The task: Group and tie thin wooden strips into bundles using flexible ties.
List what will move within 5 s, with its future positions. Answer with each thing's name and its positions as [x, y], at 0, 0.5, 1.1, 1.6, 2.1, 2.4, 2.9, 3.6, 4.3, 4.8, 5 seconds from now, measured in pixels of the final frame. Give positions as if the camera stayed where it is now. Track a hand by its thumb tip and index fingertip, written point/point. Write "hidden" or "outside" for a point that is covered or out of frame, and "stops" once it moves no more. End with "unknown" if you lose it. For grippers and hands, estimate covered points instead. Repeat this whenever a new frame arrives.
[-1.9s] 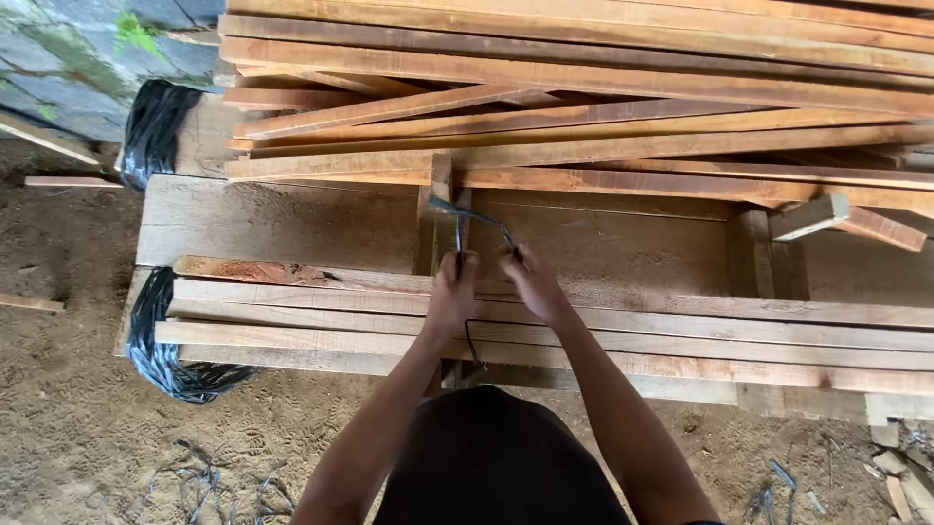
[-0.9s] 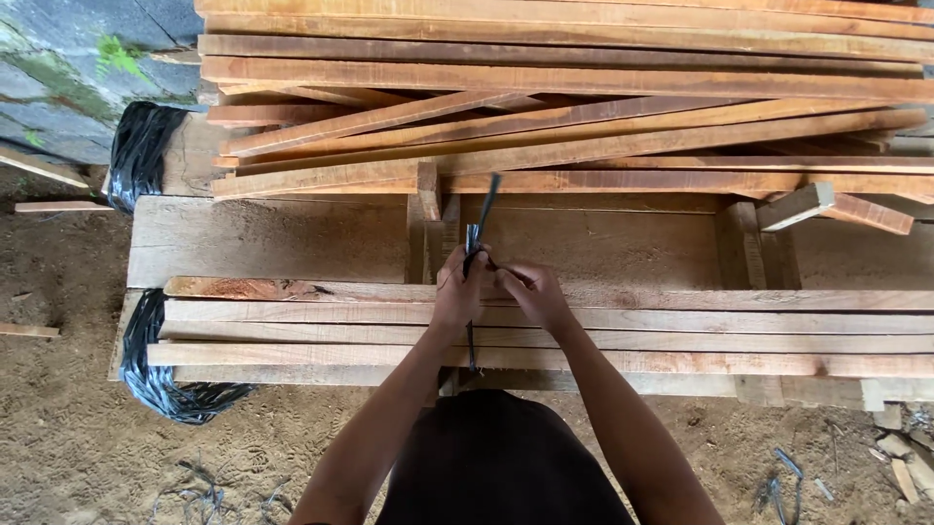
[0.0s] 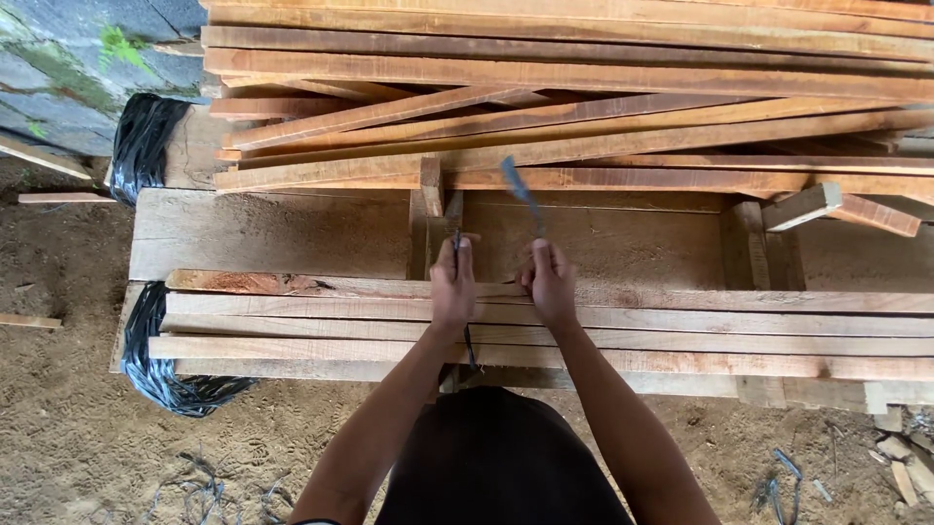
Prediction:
black plastic tie: [463, 267] [480, 265] [493, 264] [494, 261] [503, 266] [502, 267] [504, 274] [490, 292] [483, 279] [493, 271] [499, 276]
left hand: [465, 243]/[480, 242] [511, 245]/[507, 272] [491, 267]/[503, 256] [496, 258]/[497, 258] [502, 266]/[501, 267] [503, 265]/[497, 271] [511, 272]/[512, 290] [501, 273]/[506, 290] [485, 254]/[494, 258] [489, 253]/[503, 256] [500, 262]/[499, 266]
right hand: [540, 242]/[524, 255] [507, 268]/[496, 271] [535, 247]/[533, 247] [528, 250]/[528, 252] [516, 263]/[513, 259] [509, 267]/[506, 273] [523, 253]/[536, 263] [509, 273]/[511, 285] [507, 276]/[519, 289] [506, 265]/[510, 275] [504, 255]/[511, 262]

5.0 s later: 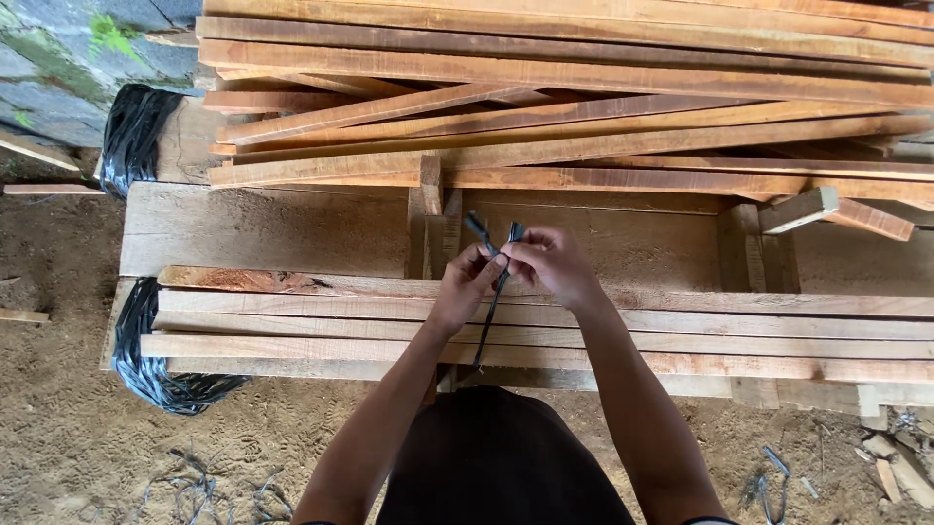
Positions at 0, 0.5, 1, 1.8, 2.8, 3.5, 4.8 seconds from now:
left hand: [502, 259]/[501, 263] [505, 258]/[503, 256] [496, 254]/[500, 255] [498, 255]/[498, 254] [500, 253]/[498, 269] [495, 250]/[499, 256] [482, 243]/[483, 259]
right hand: [506, 252]/[513, 259] [510, 244]/[512, 245] [519, 271]/[524, 277] [511, 238]/[513, 234] [531, 190]/[545, 195] [498, 255]/[512, 255] [494, 252]/[502, 253]

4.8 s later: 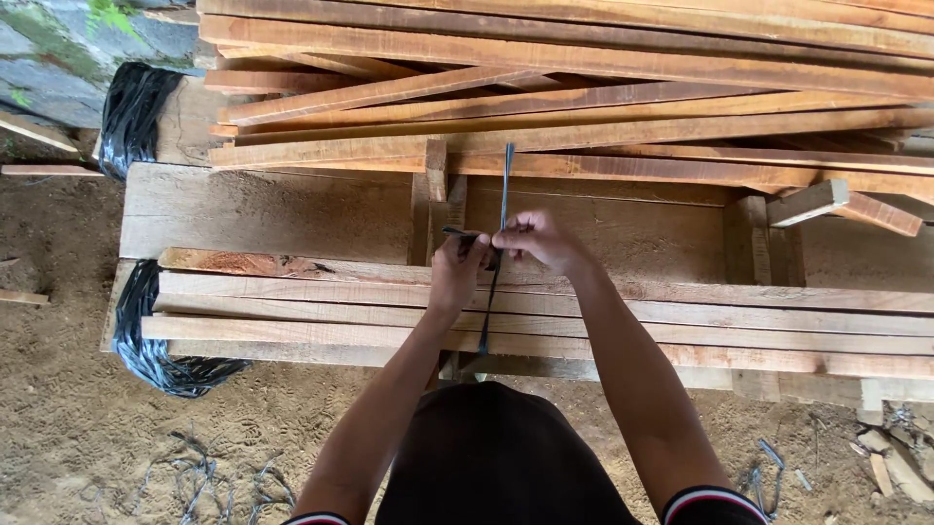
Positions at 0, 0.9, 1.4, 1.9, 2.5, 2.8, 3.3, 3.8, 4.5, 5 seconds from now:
black plastic tie: [499, 254] [489, 285] [487, 273] [492, 288] [487, 276] [486, 279] [492, 287] stops
left hand: [486, 234]/[487, 250] [486, 297]/[470, 321] [479, 273]/[473, 270] [484, 245]/[490, 264] [480, 265]/[486, 285] [477, 270]/[485, 273] [491, 258]/[496, 281] [470, 275]/[474, 290] [474, 266]/[480, 288] [479, 277]/[477, 297]
right hand: [497, 243]/[505, 245] [505, 225]/[511, 235] [516, 218]/[498, 222] [503, 215]/[508, 233] [493, 210]/[506, 215] [478, 210]/[475, 230] [486, 215]/[494, 232] [488, 215]/[484, 233] [474, 227]/[479, 242] [488, 213]/[489, 233]

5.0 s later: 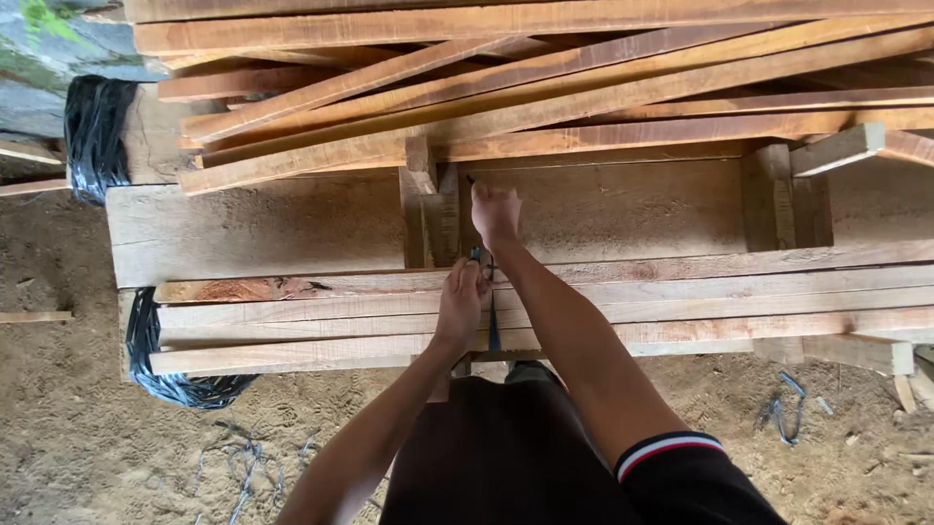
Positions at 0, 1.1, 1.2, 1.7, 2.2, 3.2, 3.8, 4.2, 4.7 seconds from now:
left hand: [479, 262]/[479, 283] [475, 266]/[481, 290] [477, 267]/[481, 290] [479, 257]/[482, 279] [476, 268]/[479, 292] [477, 264]/[490, 284] [487, 284]/[481, 288] [488, 285]/[486, 286] [468, 238]/[475, 262]
right hand: [483, 190]/[486, 211] [485, 191]/[480, 213] [484, 192]/[479, 212] [474, 210]/[480, 225] [481, 198]/[481, 220] [477, 204]/[476, 222] [473, 198]/[470, 219] [481, 207]/[481, 225] [529, 235]/[527, 257]

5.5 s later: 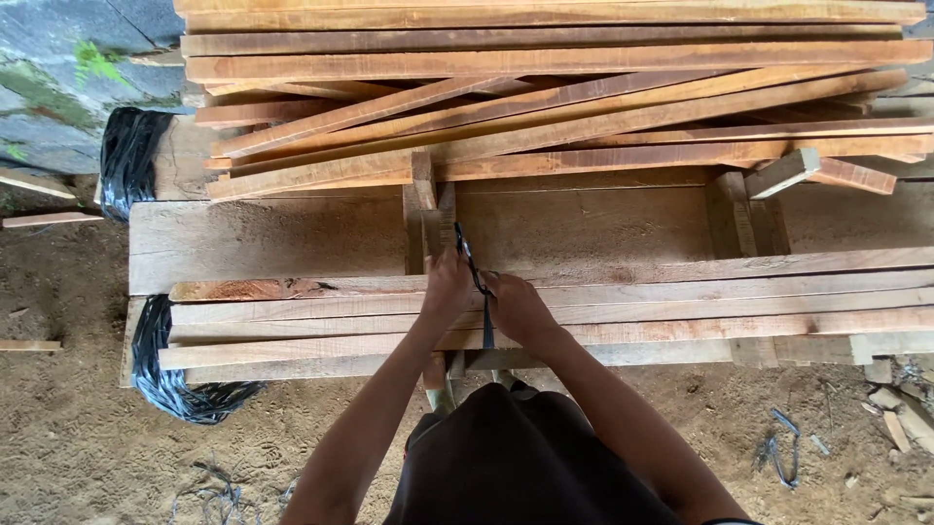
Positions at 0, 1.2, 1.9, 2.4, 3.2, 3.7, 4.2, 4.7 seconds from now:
black plastic tie: [483, 289] [491, 279] [495, 273] [492, 269] stops
left hand: [465, 269]/[466, 268] [489, 264]/[491, 257] [493, 269]/[493, 266] [486, 266]/[488, 266] [485, 278]/[473, 260] [488, 273]/[476, 271] [486, 273]/[473, 267] [484, 269]/[467, 263]
right hand: [491, 296]/[482, 273] [510, 266]/[500, 238] [480, 202]/[475, 175] [490, 279]/[490, 255] [496, 275]/[492, 268] [494, 273]/[495, 272] [485, 273]/[492, 276] [494, 269]/[487, 267]

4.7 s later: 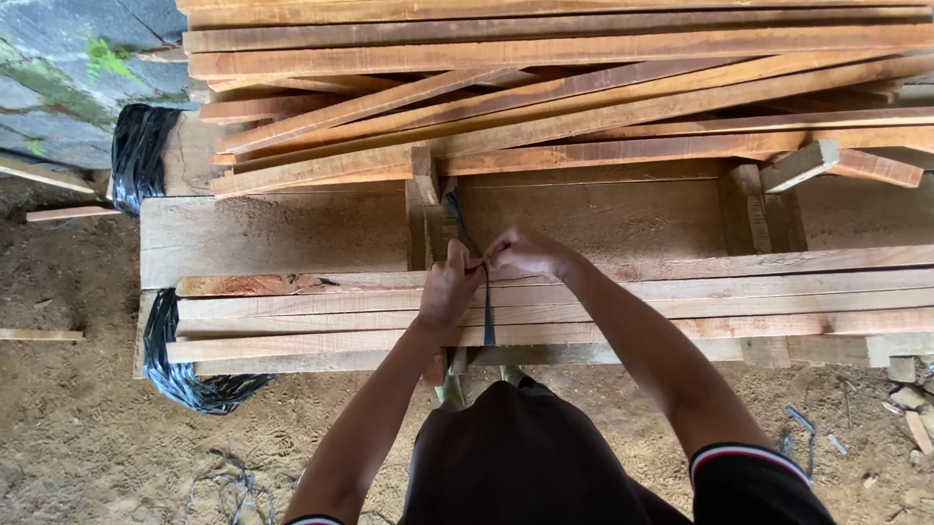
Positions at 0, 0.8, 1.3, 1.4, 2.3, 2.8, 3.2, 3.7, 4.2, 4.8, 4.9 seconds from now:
black plastic tie: [486, 274] [489, 279] [489, 276] [488, 275] [492, 278] [487, 277] [485, 301] stops
left hand: [485, 269]/[467, 264] [481, 274]/[480, 273] [485, 291]/[477, 288] [484, 290]/[477, 287] [487, 282]/[479, 295] [490, 276]/[483, 292] [418, 266]/[421, 256] [381, 267]/[368, 279] [384, 279]/[367, 293] [364, 299]/[343, 261] [366, 313]/[345, 273]
right hand: [494, 270]/[488, 268] [491, 269]/[488, 266] [484, 239]/[496, 238] [483, 234]/[483, 231] [488, 229]/[483, 221] [484, 228]/[480, 225] [483, 250]/[497, 228] [490, 258]/[517, 276] [487, 259]/[513, 285] [486, 289]/[503, 253] [487, 297]/[501, 260]

